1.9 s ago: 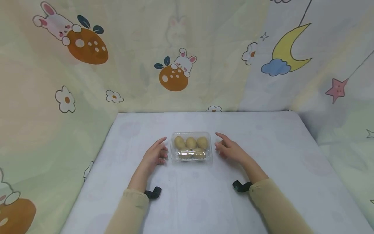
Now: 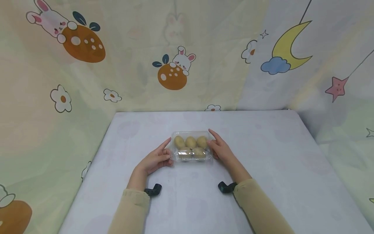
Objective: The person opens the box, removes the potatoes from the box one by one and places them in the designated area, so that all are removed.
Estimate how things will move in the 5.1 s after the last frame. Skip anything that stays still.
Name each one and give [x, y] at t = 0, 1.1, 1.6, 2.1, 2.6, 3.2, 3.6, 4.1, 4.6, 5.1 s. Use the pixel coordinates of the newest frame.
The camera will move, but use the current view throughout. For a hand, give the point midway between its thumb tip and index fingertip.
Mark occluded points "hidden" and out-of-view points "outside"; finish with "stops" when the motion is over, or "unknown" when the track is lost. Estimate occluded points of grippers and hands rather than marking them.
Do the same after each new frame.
right hand: [209, 135] [208, 134] [209, 134] [209, 134] [209, 135] [209, 133] [209, 133] [212, 140] [212, 146] [209, 150]

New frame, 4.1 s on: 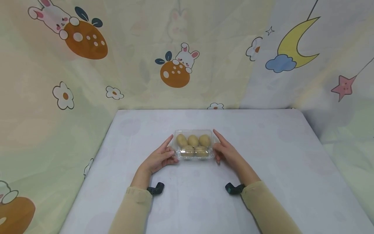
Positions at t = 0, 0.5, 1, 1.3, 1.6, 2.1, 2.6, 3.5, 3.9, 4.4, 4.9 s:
clear plastic hinged box: [193, 144] [193, 145] [193, 145] [193, 145] [193, 145] [194, 145] [193, 144] [193, 142] [193, 138] stops
right hand: [215, 139] [215, 145] [212, 149] [212, 151] [212, 151] [212, 148] [213, 142] [212, 126] [211, 121] [213, 112] [213, 111]

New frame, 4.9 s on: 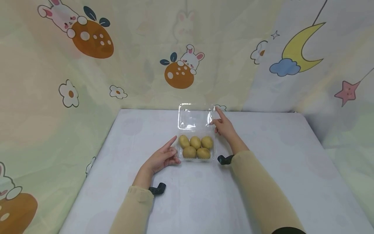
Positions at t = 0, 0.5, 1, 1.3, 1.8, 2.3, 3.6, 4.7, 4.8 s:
right hand: [216, 113] [216, 121] [216, 122] [216, 122] [215, 122] [217, 123] [203, 153] stops

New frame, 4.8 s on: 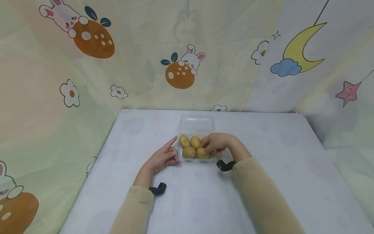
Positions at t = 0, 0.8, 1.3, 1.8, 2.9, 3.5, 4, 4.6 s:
small yellow potato: [203, 153] [202, 150] [211, 133] [222, 130] [223, 133] [223, 133] [223, 132] [223, 130]
right hand: [203, 154] [203, 148] [214, 130] [224, 127] [226, 131] [227, 130] stops

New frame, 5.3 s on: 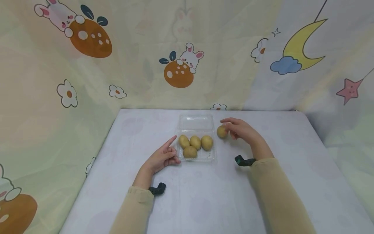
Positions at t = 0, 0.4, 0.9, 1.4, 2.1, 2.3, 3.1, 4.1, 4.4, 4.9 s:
small yellow potato: [207, 143] [207, 143] [206, 147] [204, 152] stops
right hand: [224, 124] [212, 134] [209, 141] [207, 149] [207, 151] [207, 150] [207, 152] [207, 153] [206, 152] [206, 149]

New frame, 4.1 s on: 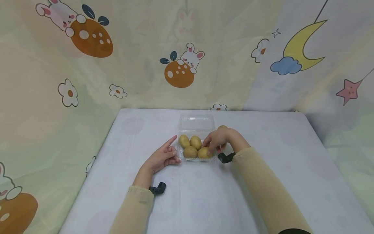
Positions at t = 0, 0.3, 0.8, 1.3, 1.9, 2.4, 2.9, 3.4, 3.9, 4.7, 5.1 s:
small yellow potato: [205, 153] [205, 153] [205, 151] [205, 143] [212, 134] [221, 130] [232, 128] [236, 131] stops
right hand: [207, 153] [207, 152] [206, 149] [207, 143] [213, 133] [223, 129] [235, 126] [240, 128] stops

